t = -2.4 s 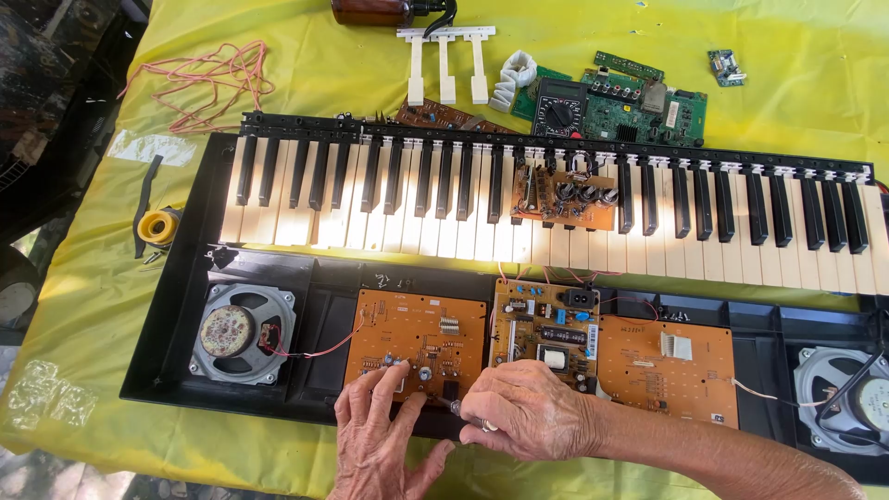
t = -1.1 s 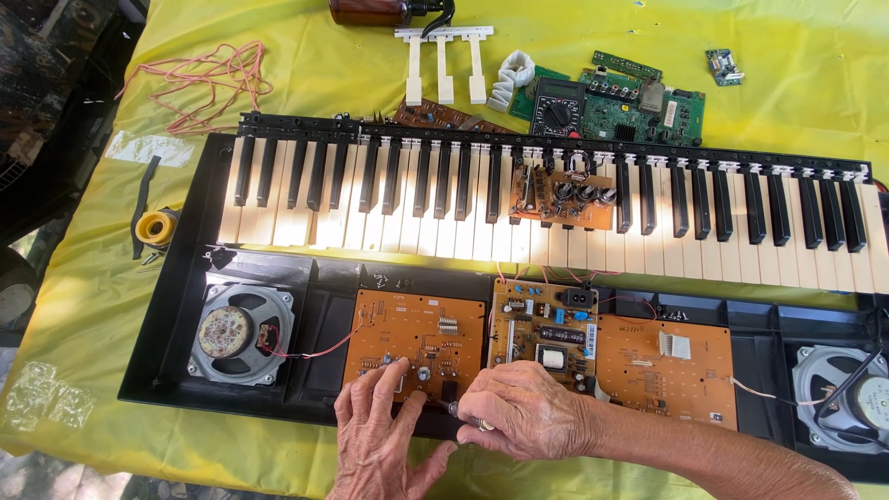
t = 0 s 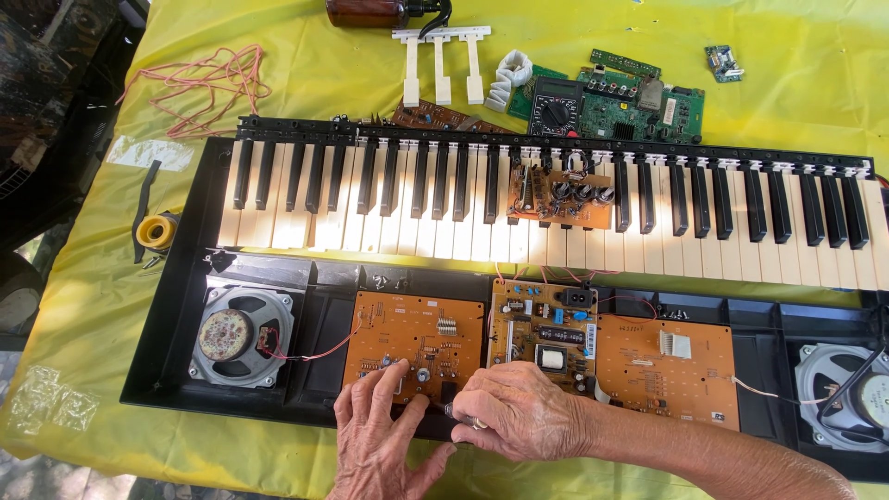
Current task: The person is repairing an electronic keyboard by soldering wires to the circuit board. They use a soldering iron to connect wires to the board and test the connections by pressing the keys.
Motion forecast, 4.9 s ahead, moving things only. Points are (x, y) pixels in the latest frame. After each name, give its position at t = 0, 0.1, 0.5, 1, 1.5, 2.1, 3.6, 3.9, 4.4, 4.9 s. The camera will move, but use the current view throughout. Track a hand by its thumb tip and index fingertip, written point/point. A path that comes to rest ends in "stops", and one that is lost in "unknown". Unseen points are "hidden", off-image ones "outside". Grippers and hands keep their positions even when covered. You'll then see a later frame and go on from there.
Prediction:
right hand: (454, 435)/(457, 410) (453, 434)/(456, 410) (456, 437)/(459, 410) (454, 434)/(457, 411) (455, 437)/(458, 412) (461, 443)/(466, 417) (468, 425)/(465, 412) stops

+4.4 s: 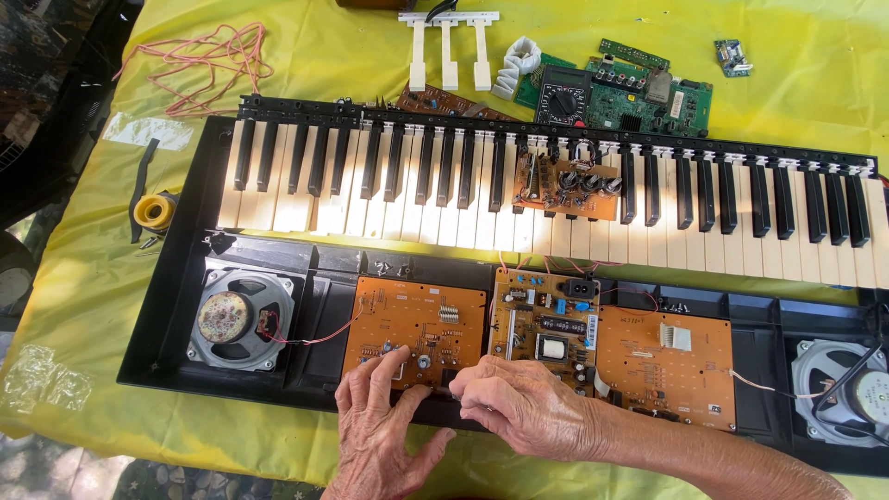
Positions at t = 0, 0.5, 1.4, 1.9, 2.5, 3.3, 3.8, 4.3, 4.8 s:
small metal screwdriver: (453, 394) (450, 396) hidden hidden hidden hidden hidden hidden (432, 446)
left hand: (448, 427)/(429, 392) (445, 432)/(424, 388) (449, 407)/(439, 385) (436, 400)/(433, 390) (427, 394)/(429, 394) (441, 411)/(432, 391) (432, 405)/(431, 395) (447, 413)/(439, 410) (439, 413)/(440, 404)
right hand: (467, 410)/(469, 401) (464, 410)/(466, 403) (425, 418)/(442, 402) (423, 407)/(429, 411) (397, 428)/(425, 404) (426, 405)/(427, 416) (426, 411)/(414, 429) (437, 448)/(400, 451) (418, 465)/(432, 441)

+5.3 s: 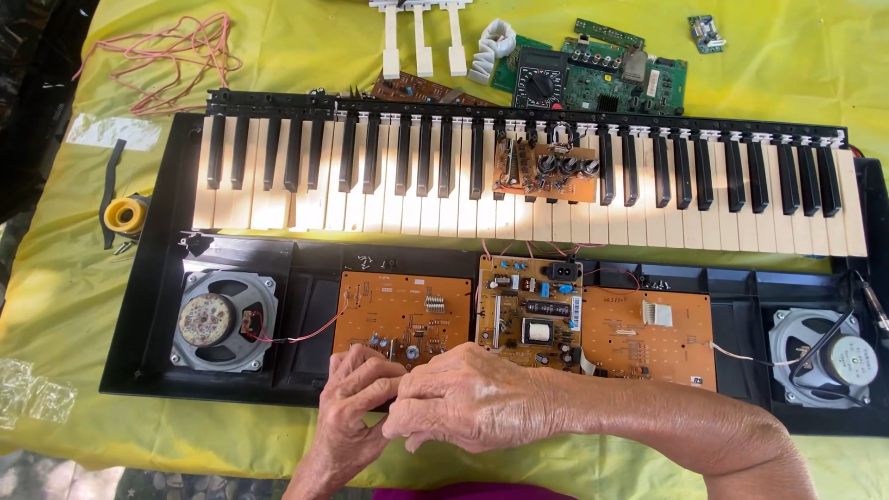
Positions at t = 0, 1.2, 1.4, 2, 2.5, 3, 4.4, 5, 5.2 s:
small metal screwdriver: hidden hidden hidden hidden hidden hidden (461, 427) (498, 374) (494, 369)
left hand: (426, 409)/(415, 387) (401, 385)/(400, 403) (406, 388)/(406, 399) (425, 409)/(433, 394) (410, 405)/(437, 376) (417, 406)/(430, 390) (447, 400)/(443, 379) (444, 396)/(439, 376) (426, 376)/(421, 355)
right hand: (398, 427)/(392, 430) (407, 412)/(391, 420) (408, 423)/(398, 423) (425, 453)/(425, 437) (444, 429)/(422, 435) (436, 431)/(417, 442) (461, 429)/(446, 420) (509, 392)/(512, 371) (499, 388)/(504, 369)

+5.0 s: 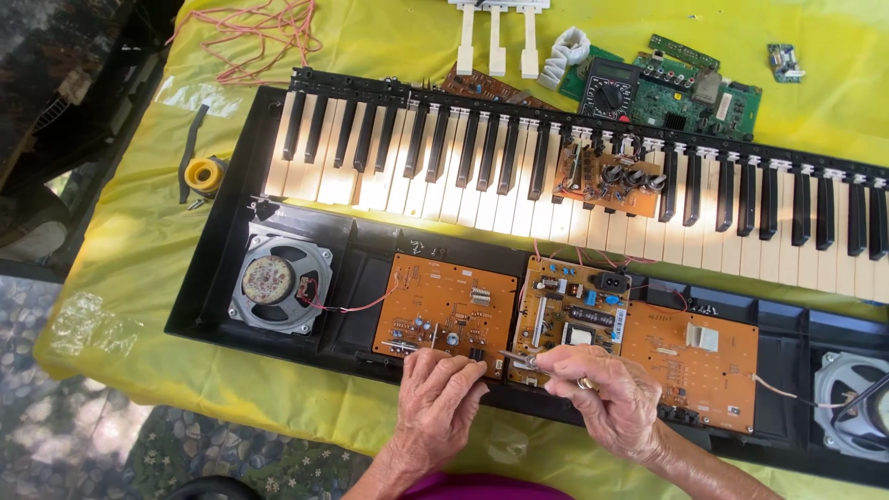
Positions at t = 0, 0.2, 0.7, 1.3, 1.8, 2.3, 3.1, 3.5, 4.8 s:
small metal screwdriver: (545, 368) (541, 363) (550, 361) (549, 355) (546, 356) (545, 357) (505, 283) (452, 248) (446, 241)
left hand: (486, 383)/(483, 363) (472, 360)/(470, 340) (417, 263)/(414, 252) (401, 242)/(399, 246) (416, 247)/(402, 245) (417, 248)/(399, 248) (410, 247)/(402, 247) (399, 241)/(397, 242) (397, 242)/(402, 246)
right hand: (552, 387)/(559, 367) (544, 382)/(551, 364) (551, 378)/(554, 365) (554, 373)/(558, 357) (555, 374)/(557, 358) (552, 376)/(557, 362) (502, 290)/(499, 272) (453, 255)/(450, 239) (449, 247)/(444, 234)

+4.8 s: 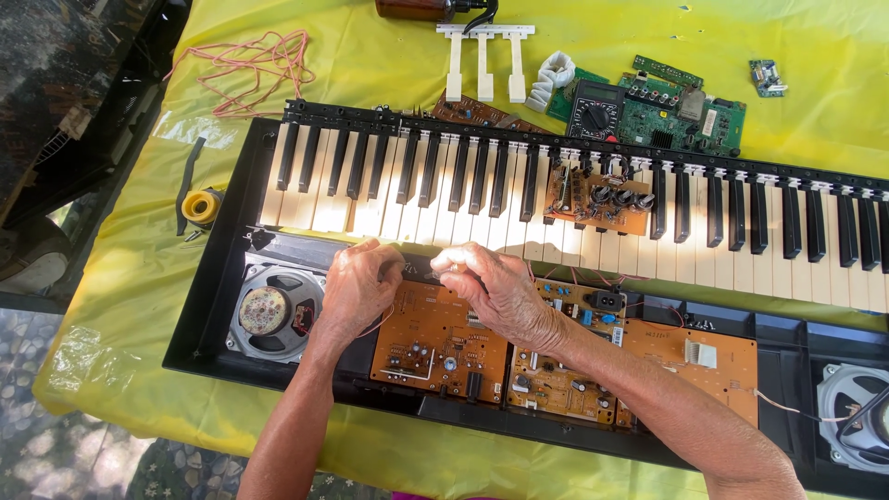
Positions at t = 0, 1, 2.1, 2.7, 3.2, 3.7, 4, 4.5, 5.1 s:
small metal screwdriver: (442, 269) (439, 270) (438, 265) (442, 266) (439, 264) (448, 298) (455, 321) (468, 368) (487, 351)
left hand: (394, 268)/(400, 272) (416, 276)/(418, 275) (418, 275)/(418, 276) (417, 276)/(416, 276) (423, 271)/(418, 274) (404, 297)/(417, 311) (396, 348)/(399, 351) (339, 407)/(346, 401) (315, 419)/(326, 412)
right hand: (444, 276)/(439, 262) (440, 277)/(438, 266) (440, 267)/(437, 256) (444, 269)/(439, 259) (444, 269)/(440, 258) (421, 312)/(404, 303) (385, 367)/(380, 356) (346, 392)/(316, 393) (361, 396)/(367, 396)

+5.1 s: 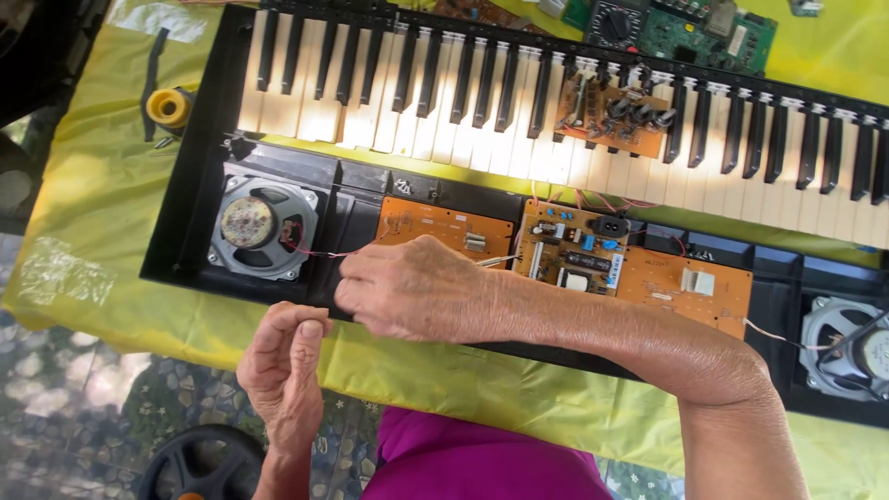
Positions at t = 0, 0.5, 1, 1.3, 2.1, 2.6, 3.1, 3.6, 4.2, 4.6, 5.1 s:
small metal screwdriver: (492, 261) (460, 257) (459, 265) (459, 271) (463, 274) (465, 274) (463, 271) (457, 277) (360, 254) (343, 284) (342, 298)
left hand: (311, 321)/(322, 316) (325, 313)/(330, 309) (324, 311)/(330, 306) (323, 311)/(328, 307) (319, 317)/(326, 314) (323, 318)/(330, 315) (322, 317)/(329, 313) (327, 317)/(331, 313) (381, 308)/(371, 288) (350, 296)/(359, 309) (345, 302)/(342, 326)
right hand: (359, 302)/(366, 301) (365, 296)/(369, 290) (358, 280)/(371, 291) (353, 294)/(371, 292) (366, 295)/(378, 295) (366, 297)/(374, 282) (366, 290)/(373, 284) (374, 297)/(370, 281) (342, 263)/(318, 255) (345, 297)/(326, 284) (347, 303)/(333, 294)

